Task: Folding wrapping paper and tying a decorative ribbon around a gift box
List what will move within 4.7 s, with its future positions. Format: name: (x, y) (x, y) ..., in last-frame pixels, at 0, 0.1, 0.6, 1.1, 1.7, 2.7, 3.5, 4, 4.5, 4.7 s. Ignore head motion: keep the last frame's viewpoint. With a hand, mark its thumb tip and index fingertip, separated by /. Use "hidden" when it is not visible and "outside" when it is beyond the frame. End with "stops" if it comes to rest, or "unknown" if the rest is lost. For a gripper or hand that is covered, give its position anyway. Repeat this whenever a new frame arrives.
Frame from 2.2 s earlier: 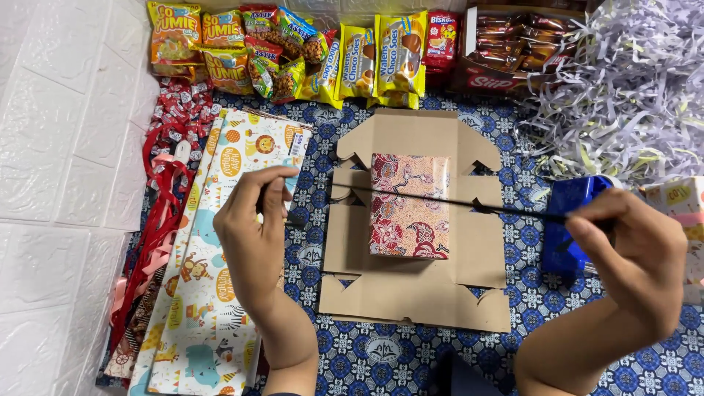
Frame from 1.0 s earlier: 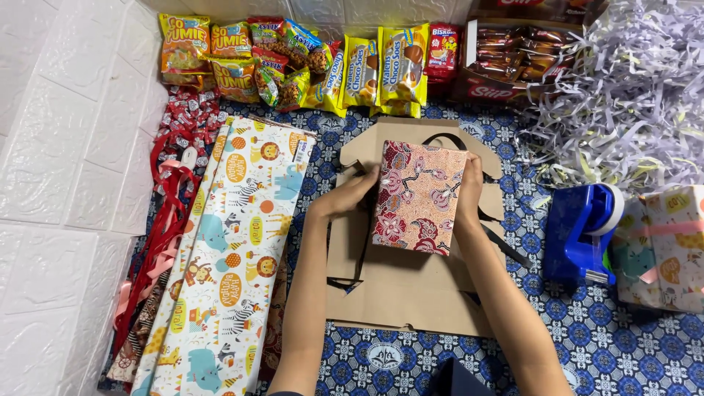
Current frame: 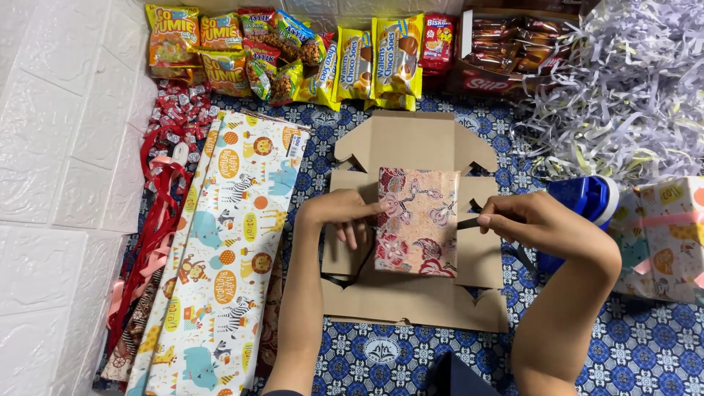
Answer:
black ribbon: (466, 224) (469, 222) (481, 231) (476, 221) (477, 216) (448, 141) (440, 158) (447, 150) (443, 156) (428, 173)
left hand: (391, 208)/(375, 223) (389, 211)/(372, 227) (360, 206)/(354, 221) (298, 208)/(309, 215) (346, 148)/(367, 135) (445, 154)/(448, 147) (424, 141)/(437, 150) (452, 152)/(452, 163) (405, 140)/(402, 157) (348, 153)/(338, 172)
right hand: (483, 222)/(484, 240) (484, 220)/(480, 234) (520, 227)/(517, 228) (570, 215)/(537, 198) (516, 158)/(500, 151) (456, 147)/(455, 119) (432, 178)/(442, 148) (477, 155)/(460, 133) (522, 152)/(513, 143) (545, 167)/(533, 158)

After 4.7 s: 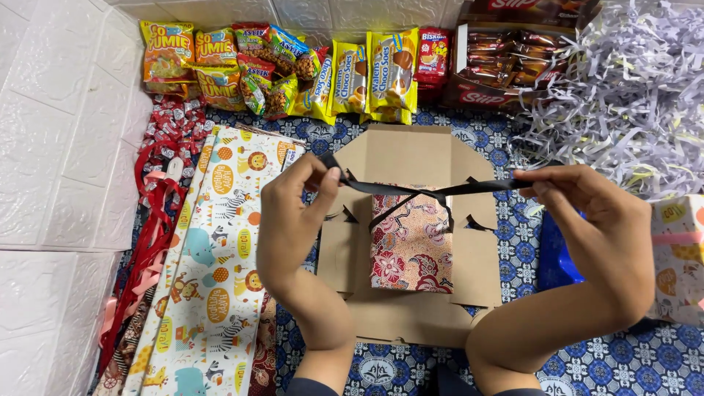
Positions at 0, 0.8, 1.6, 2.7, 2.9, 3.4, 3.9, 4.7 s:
black ribbon: (418, 192) (413, 224) (418, 220) (409, 225) (409, 223) (413, 224) (417, 224) (421, 221)
left hand: (336, 172)/(327, 191) (272, 190)/(260, 185) (392, 224)/(391, 220) (381, 227)/(383, 227) (382, 225)/(383, 224) (411, 227)/(393, 233) (404, 218)/(396, 234) (409, 222)/(395, 232)
right hand: (538, 187)/(526, 177) (577, 203)/(570, 190) (447, 223)/(450, 215) (433, 223)/(433, 227) (432, 221)/(429, 224) (426, 222)/(431, 229) (435, 225)/(442, 233) (454, 212)/(442, 226)

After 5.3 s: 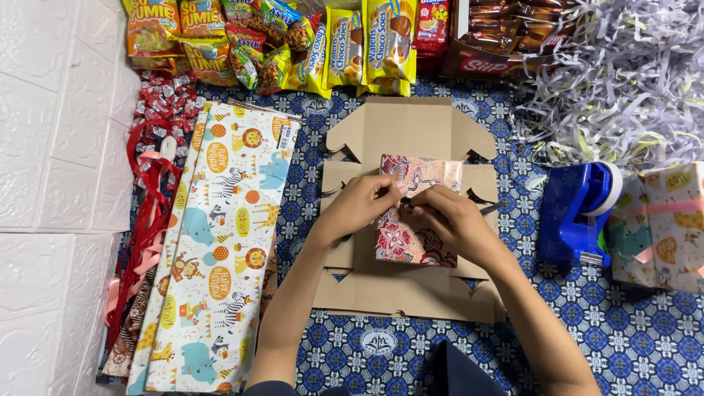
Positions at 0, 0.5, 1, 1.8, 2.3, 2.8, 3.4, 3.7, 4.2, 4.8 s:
black ribbon: (407, 204) (405, 203) (415, 195) (415, 201) (413, 203) (421, 199) (424, 194) (419, 197) (414, 189) (414, 191)
left hand: (399, 193)/(396, 207) (392, 171)/(399, 186) (402, 193)/(423, 189) (426, 208)/(417, 191) (413, 183)/(411, 183) (416, 192)/(414, 190) (417, 194)/(416, 192) (414, 195)/(412, 195) (393, 191)/(388, 189) (396, 194)/(400, 182)
right hand: (415, 209)/(410, 209) (437, 199)/(419, 192) (429, 201)/(416, 195) (425, 198)/(424, 192) (416, 202)/(412, 202) (421, 200)/(423, 184) (421, 197)/(419, 190) (424, 192)/(421, 191) (449, 183)/(448, 184) (433, 201)/(435, 179)

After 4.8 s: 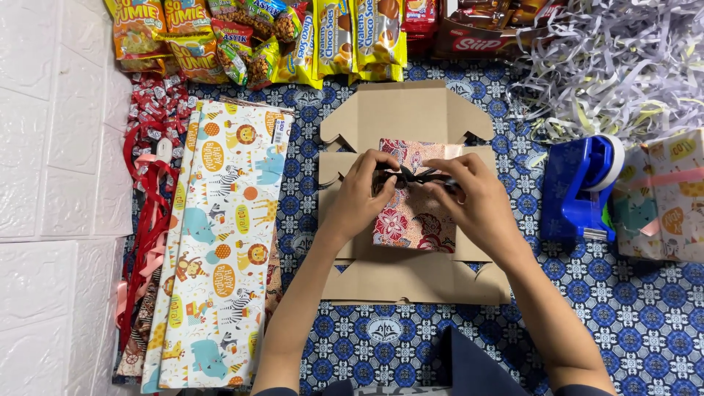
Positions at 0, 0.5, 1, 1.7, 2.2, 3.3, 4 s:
black ribbon: (409, 176) (414, 196) (412, 193) (413, 177) (415, 177) (414, 188) (416, 189)
left hand: (391, 180)/(395, 167) (383, 212)/(397, 211) (369, 176)/(374, 165) (309, 162)/(299, 141) (385, 177)/(385, 174) (402, 195)/(407, 194) (410, 191)/(395, 197)
right hand: (429, 184)/(430, 162) (426, 221)/(417, 223) (491, 178)/(482, 171) (551, 159)/(558, 146) (457, 180)/(457, 174) (428, 193)/(426, 188) (428, 189)/(438, 193)

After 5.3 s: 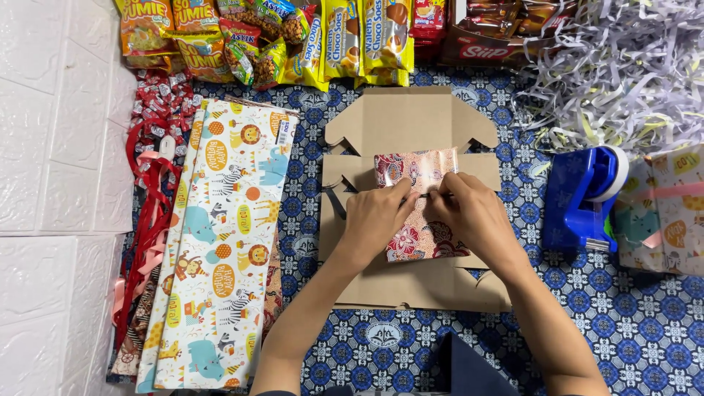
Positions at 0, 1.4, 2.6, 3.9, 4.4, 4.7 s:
black ribbon: (424, 196) (409, 200) (413, 190) (418, 193) stops
left hand: (415, 195)/(400, 201) (400, 197)/(396, 206) (402, 189)/(420, 184) (411, 184)/(412, 184) (409, 180)/(410, 179) (411, 187)/(413, 185)
right hand: (434, 198)/(444, 200) (422, 209)/(414, 207) (425, 196)/(414, 187) (425, 193)/(424, 186) (420, 197)/(418, 197) (421, 200)/(420, 194)

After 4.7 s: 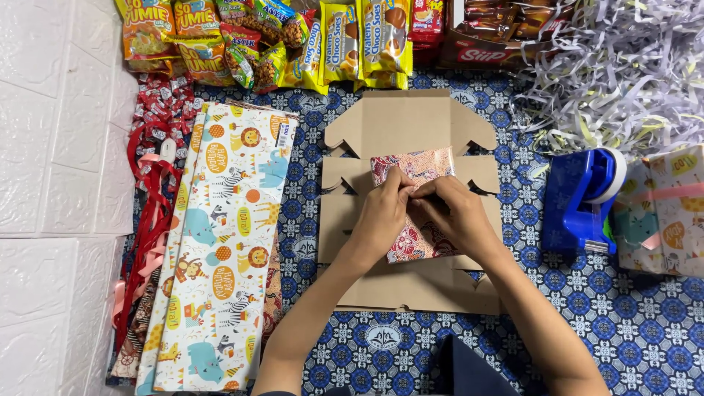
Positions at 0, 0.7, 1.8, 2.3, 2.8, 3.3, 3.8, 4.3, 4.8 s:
black ribbon: (418, 198) (423, 191) (416, 186) (418, 189) (423, 192) (422, 191) (419, 183) (416, 185) (417, 197)
left hand: (410, 188)/(412, 186) (416, 192)/(416, 192) (394, 187)/(390, 188) (399, 194)/(398, 183) (401, 205)/(402, 201) (389, 192)/(384, 193) (399, 194)/(400, 172) (390, 182)/(389, 181) (408, 199)/(397, 196)
right hand: (419, 201)/(418, 195) (426, 190)/(415, 182) (453, 176)/(449, 175) (466, 172)/(464, 163) (446, 196)/(446, 193) (460, 188)/(462, 182) (461, 183)/(447, 160) (456, 184)/(454, 181) (429, 198)/(439, 200)

